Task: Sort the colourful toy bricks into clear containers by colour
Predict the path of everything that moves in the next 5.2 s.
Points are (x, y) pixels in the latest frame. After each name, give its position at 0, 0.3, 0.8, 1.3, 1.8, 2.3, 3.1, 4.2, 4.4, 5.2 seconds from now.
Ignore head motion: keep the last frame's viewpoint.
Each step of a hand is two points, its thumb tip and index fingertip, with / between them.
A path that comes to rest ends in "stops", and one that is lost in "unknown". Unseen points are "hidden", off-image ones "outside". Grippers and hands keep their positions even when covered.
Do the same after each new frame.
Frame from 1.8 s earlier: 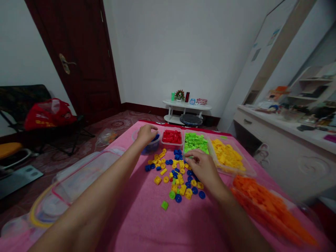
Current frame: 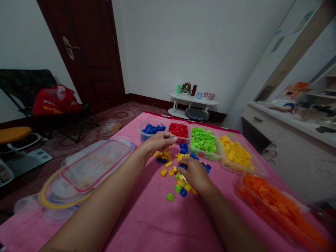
handful of blue bricks: (173, 153) (173, 152) (182, 157) (154, 127) hidden hidden hidden hidden hidden hidden
handful of yellow bricks: hidden hidden hidden hidden hidden hidden (178, 169) (245, 141) hidden hidden
left hand: (179, 141)/(174, 144) (178, 142)/(181, 145) (187, 146)/(189, 150) (165, 119)/(162, 120) (160, 132)/(160, 133) (166, 154)/(166, 153) (168, 151)/(172, 149) (190, 172)/(196, 170) (179, 168)/(184, 170) (174, 176)/(175, 176)
right hand: (180, 167)/(178, 165) (187, 162)/(183, 162) (194, 148)/(193, 144) (203, 146)/(199, 146) (201, 149)/(196, 150) (190, 166)/(184, 158) (177, 170)/(174, 168) (255, 129)/(245, 130) (224, 135)/(221, 134) (188, 180)/(183, 177)

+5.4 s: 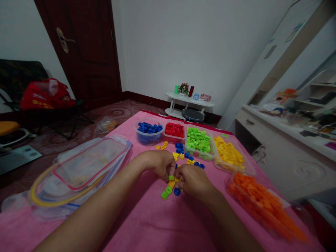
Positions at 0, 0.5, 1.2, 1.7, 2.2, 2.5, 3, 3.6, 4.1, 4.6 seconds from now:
green square brick: (164, 195) (164, 195) (164, 195) (176, 186) hidden hidden hidden hidden hidden hidden
handful of green bricks: (171, 178) (173, 174) (175, 169) (169, 143) (186, 157) (198, 164) hidden hidden hidden hidden
left hand: (166, 181)/(171, 182) (177, 197)/(180, 189) (176, 173)/(179, 170) (169, 136)/(173, 136) (196, 150)/(200, 156) (189, 140)/(194, 148) (160, 127)/(165, 129) (159, 127)/(164, 128) (166, 131)/(170, 136) (182, 167)/(186, 163)

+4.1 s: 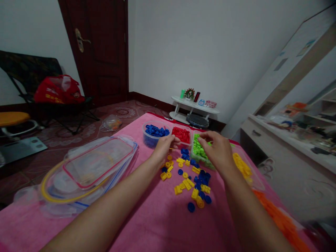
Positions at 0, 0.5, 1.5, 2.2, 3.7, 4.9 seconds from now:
handful of blue bricks: hidden (188, 170) (198, 167) (187, 169) (164, 118) hidden
left hand: (175, 137)/(179, 141) (189, 174)/(193, 170) (189, 157)/(190, 160) (189, 154)/(197, 160) (165, 110)/(167, 116) (196, 163)/(199, 160)
right hand: (200, 140)/(199, 138) (195, 175)/(191, 169) (195, 168)/(191, 165) (192, 163)/(187, 158) (196, 163)/(196, 164) (200, 158)/(197, 165)

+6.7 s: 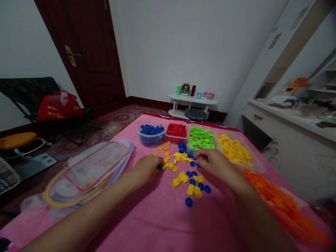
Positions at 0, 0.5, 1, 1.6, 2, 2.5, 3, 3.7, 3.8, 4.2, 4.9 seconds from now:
handful of blue bricks: (159, 167) (164, 151) (165, 151) (167, 151) (168, 151) hidden hidden hidden hidden hidden hidden
left hand: (158, 170)/(163, 168) (166, 156)/(169, 156) (168, 160)/(168, 160) (178, 159)/(177, 165) (173, 142)/(174, 145) (178, 136)/(178, 138) (175, 150)/(172, 151) (177, 190)/(176, 179) (176, 180)/(177, 175) (156, 156)/(156, 154) (162, 157)/(163, 156)
right hand: (200, 161)/(196, 159) (194, 165)/(188, 162) (185, 169)/(180, 169) (190, 155)/(185, 152) (186, 152)/(182, 149) (196, 151)/(192, 150) (185, 165)/(180, 156) (188, 168)/(185, 166) (189, 171)/(187, 170) (185, 177)/(182, 172) (180, 178)/(176, 174)

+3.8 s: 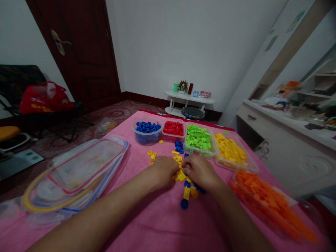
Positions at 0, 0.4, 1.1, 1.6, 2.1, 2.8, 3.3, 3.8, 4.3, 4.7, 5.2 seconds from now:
handful of yellow bricks: (180, 176) (178, 175) (176, 175) (188, 157) (191, 177) (227, 145) hidden hidden hidden hidden hidden
handful of yellow bricks: hidden hidden hidden hidden hidden hidden (173, 139) (175, 158) (172, 151) (168, 144) (186, 158)
left hand: (173, 180)/(173, 175) (152, 155)/(152, 153) (158, 156)/(159, 155) (169, 147)/(160, 150) (179, 177)/(180, 178) (181, 191)/(183, 190) (170, 144)/(170, 141) (172, 164)/(176, 163) (176, 154)/(175, 154) (166, 132)/(173, 135) (188, 147)/(194, 146)
right hand: (186, 170)/(184, 169) (182, 177)/(179, 171) (177, 177)/(172, 174) (179, 155)/(179, 156) (190, 182)/(187, 178) (219, 148)/(219, 143) (196, 194)/(196, 188) (185, 163)/(180, 161) (184, 168)/(180, 167) (181, 148)/(179, 150) (186, 147)/(183, 149)

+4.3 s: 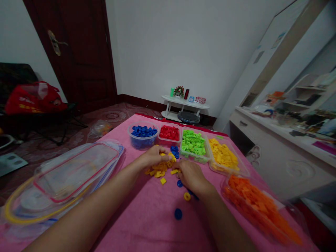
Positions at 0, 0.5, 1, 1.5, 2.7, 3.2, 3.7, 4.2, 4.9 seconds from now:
handful of yellow bricks: (168, 156) (164, 149) (181, 163) hidden hidden hidden hidden hidden hidden
left hand: (171, 159)/(171, 159) (162, 137)/(169, 141) (183, 153)/(189, 152) (170, 145)/(177, 148) (166, 155)/(169, 150) (163, 155)/(165, 157) (170, 158)/(173, 161) (169, 167)/(169, 166) (171, 162)/(169, 162)
right hand: (179, 173)/(175, 172) (176, 153)/(174, 155) (181, 152)/(178, 154) unknown

